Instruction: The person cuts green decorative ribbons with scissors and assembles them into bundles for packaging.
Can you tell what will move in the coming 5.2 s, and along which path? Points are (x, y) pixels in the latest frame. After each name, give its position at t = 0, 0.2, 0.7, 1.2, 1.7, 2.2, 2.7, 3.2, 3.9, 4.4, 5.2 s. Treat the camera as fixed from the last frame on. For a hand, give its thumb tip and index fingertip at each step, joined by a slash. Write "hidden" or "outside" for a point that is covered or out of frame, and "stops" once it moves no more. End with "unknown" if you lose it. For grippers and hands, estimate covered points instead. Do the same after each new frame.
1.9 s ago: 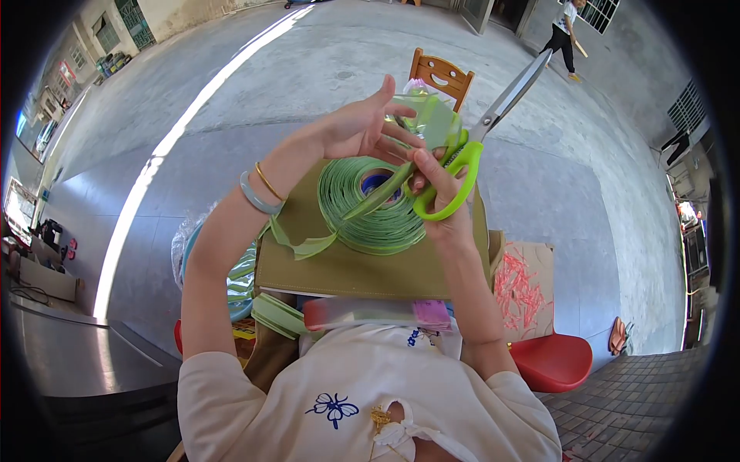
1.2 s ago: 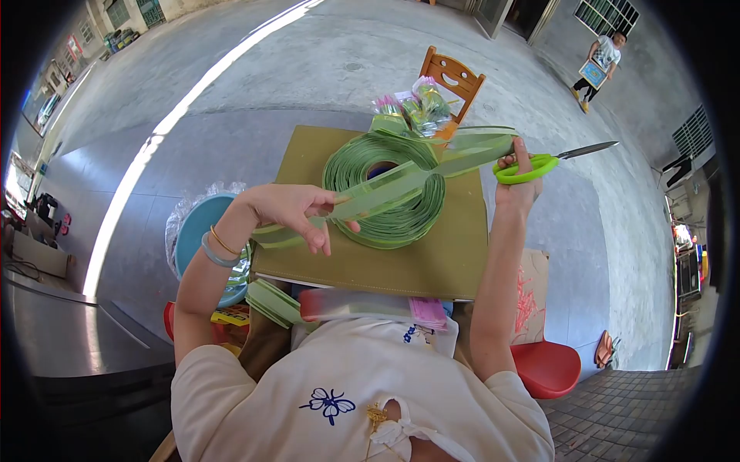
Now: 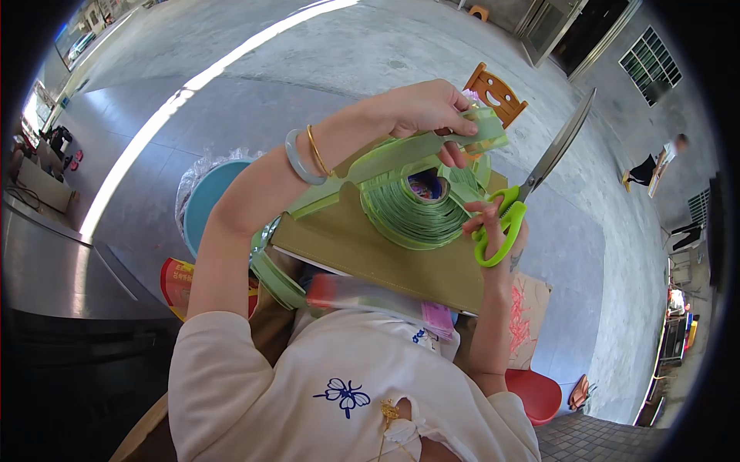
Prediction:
green-handled scissors: (518, 199) (481, 190) (464, 174) (474, 170) (556, 194) (549, 198) (423, 250) (506, 203) (508, 213) (441, 285) (435, 280)
length of notched green ribbon: (410, 150) (416, 170) (375, 188) (390, 172) (382, 183) (360, 172) (449, 213) (449, 213) (460, 220) (408, 225) (407, 242)
left hand: (479, 130)/(476, 135) (477, 152)/(475, 158) (330, 213)/(342, 212) (262, 201)/(279, 199) (299, 211)/(314, 209) (280, 184)/(293, 183) (389, 154)/(390, 150) (479, 284)/(486, 271) (452, 183)/(453, 190) (398, 184)/(395, 188) (412, 211)/(410, 220)
right hand: (489, 202)/(491, 203) (433, 195)/(446, 194) (410, 180)/(427, 182) (417, 174)/(434, 177) (523, 178)/(534, 187) (514, 185)/(526, 193) (417, 281)/(420, 272) (493, 214)/(503, 214) (481, 223)/(477, 228) (463, 312)/(430, 318) (451, 313)/(424, 312)

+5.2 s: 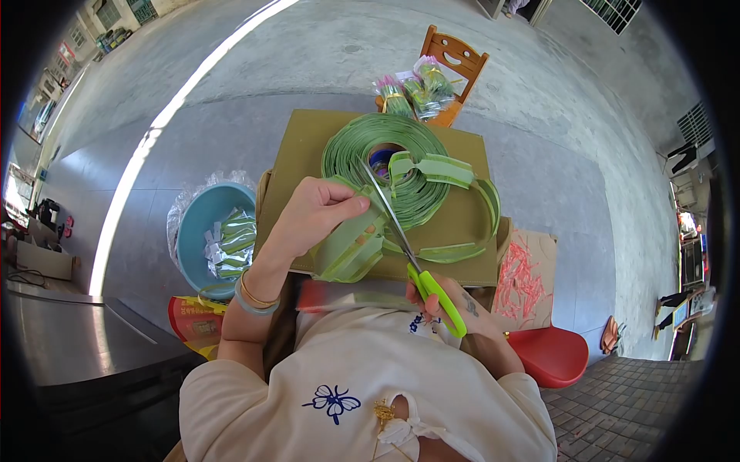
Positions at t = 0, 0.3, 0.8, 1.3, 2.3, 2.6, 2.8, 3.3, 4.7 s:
green-handled scissors: (415, 266) (413, 267) (413, 267) (415, 267) (474, 166) (477, 168) (481, 170) (502, 181) (502, 181)
length of notched green ribbon: (350, 243) (350, 243) (349, 243) (347, 242) (342, 205) (492, 168) (488, 147) (522, 152) (497, 166)
left hand: (366, 202)/(369, 211) (366, 203)/(368, 213) (367, 202)/(368, 212) (363, 203)/(366, 211) (304, 144)/(331, 180) (478, 90)/(491, 124) (474, 77)/(492, 108) (477, 170)/(478, 168) (394, 179)/(397, 193)
right hand: (431, 301)/(413, 300) (426, 300)/(411, 301) (431, 301)/(415, 304) (421, 299)/(423, 305) (486, 179)/(491, 173) (474, 139)/(438, 127) (476, 140)/(444, 127) (536, 104)/(532, 106) (599, 126)/(587, 103)

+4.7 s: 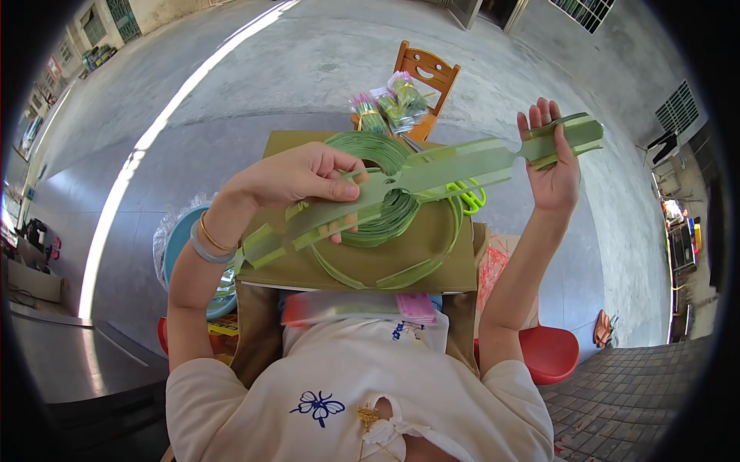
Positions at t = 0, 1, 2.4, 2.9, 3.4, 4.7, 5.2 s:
length of notched green ribbon: (445, 170) (380, 134) (405, 127) (386, 134) (502, 133) (389, 216) (388, 220)
left hand: (359, 191)/(365, 205) (376, 97)/(377, 100) (267, 163)/(281, 144) (421, 70)/(408, 71) (328, 225)/(334, 226) (373, 178)/(382, 164) (368, 189)/(375, 176)
right hand: (562, 124)/(550, 103) (367, 124)/(351, 123) (428, 97)/(402, 92) (396, 104)/(352, 108) (519, 109)/(515, 97) (384, 215)/(353, 230) (382, 219)/(359, 247)

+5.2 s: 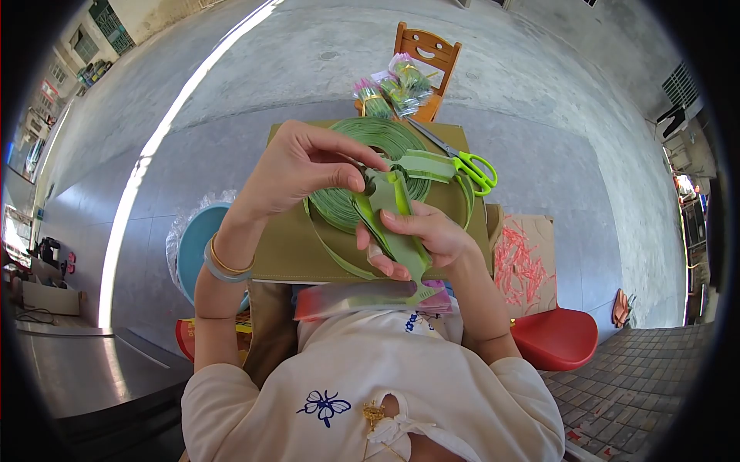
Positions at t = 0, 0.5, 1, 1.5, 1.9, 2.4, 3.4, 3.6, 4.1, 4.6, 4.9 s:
length of notched green ribbon: (390, 210) (385, 212) (378, 189) (386, 234) (381, 227) (431, 181) (431, 185) (444, 173) (451, 173) (393, 215) (390, 207)
left hand: (365, 178)/(372, 165) (366, 188)/(382, 164) (368, 151)/(371, 159) (364, 196)/(396, 170) (373, 193)/(397, 165) (363, 210)/(393, 193) (391, 221)/(389, 215) (403, 222)/(393, 191) (404, 213)/(407, 210) (358, 184)/(373, 163) (361, 185)/(371, 170)
right hand: (384, 209)/(362, 240) (372, 214)/(363, 238) (401, 206)/(399, 189) (394, 204)/(372, 202) (374, 238)/(364, 232) (441, 163)/(409, 160) (437, 170)/(411, 164) (443, 166)/(422, 157) (458, 165)/(440, 146) (393, 217)/(372, 232) (389, 211)/(380, 233)

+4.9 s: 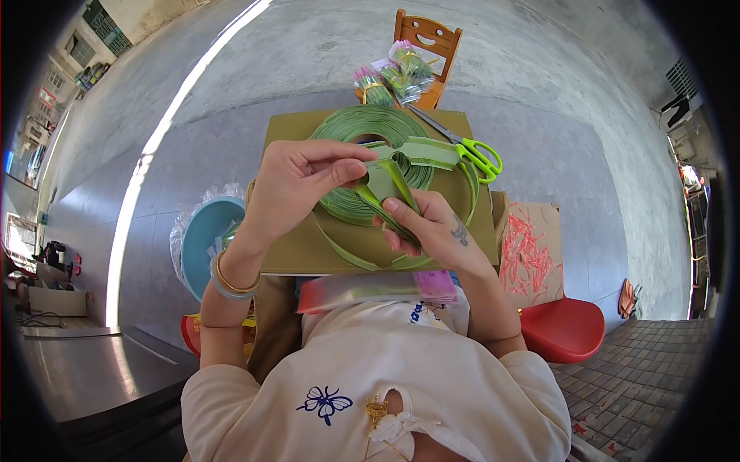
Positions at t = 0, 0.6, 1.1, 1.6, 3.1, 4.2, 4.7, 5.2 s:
length of notched green ribbon: (390, 196) (462, 153) (495, 152) (437, 140) (385, 194) (366, 184) (365, 174) (357, 166)
clear plastic bag with white header: hidden (391, 283) (409, 264) (392, 155) (344, 141) (346, 163) stops
left hand: (359, 173)/(369, 158) (389, 269)/(396, 253) (388, 256)/(388, 252) (360, 188)/(379, 157) (361, 196)/(390, 175) (357, 209)/(375, 190) (376, 209)/(365, 165) (377, 219)/(354, 167)
right hand: (389, 200)/(381, 223) (458, 156)/(440, 173) (489, 152)/(458, 153) (433, 130)/(420, 144) (382, 185)/(370, 207) (395, 223)/(394, 202) (396, 217)/(391, 196) (375, 219)/(376, 186)

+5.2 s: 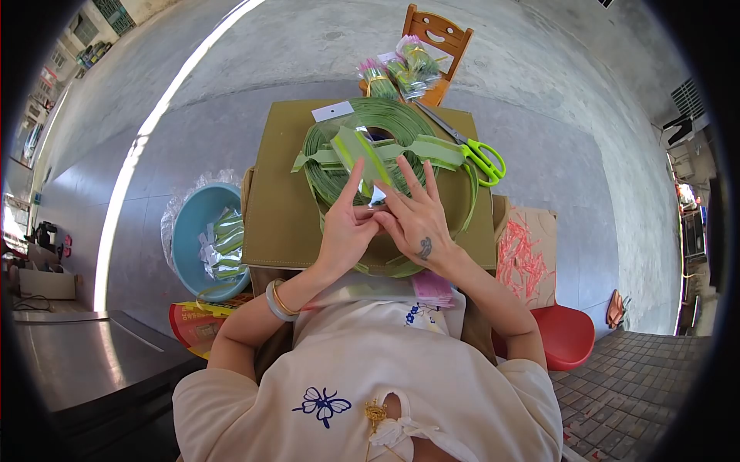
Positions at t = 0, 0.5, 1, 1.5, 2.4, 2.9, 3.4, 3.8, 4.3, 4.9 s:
length of notched green ribbon: (363, 161) (351, 155) (356, 155) (358, 152) (360, 164) (360, 164) (362, 186) (364, 190) (366, 194) (361, 191)
clear plastic bag with white header: (356, 156) (350, 155) (354, 153) (357, 152) (359, 164) (359, 163) (363, 192) (364, 190) (367, 184) (361, 181)
thin red adhesive backing strip: hidden hidden hidden hidden (536, 199) (504, 247) hidden hidden hidden hidden
left hand: (380, 217)/(359, 162) (374, 211)/(342, 173) (375, 212)/(345, 172) (373, 204)/(343, 167) (371, 227)/(341, 181) (345, 221)/(356, 194) (356, 234)/(364, 224) (361, 244)/(352, 240) (352, 238)/(348, 242) (354, 238)/(349, 244)
right hand: (378, 217)/(381, 183) (390, 228)/(389, 209) (392, 222)/(397, 215) (392, 225)/(396, 221) (536, 206)/(538, 209) (506, 248)/(507, 250) (397, 233)/(396, 218) (394, 240)/(396, 235) (387, 237)/(390, 242) (387, 233)/(389, 227)

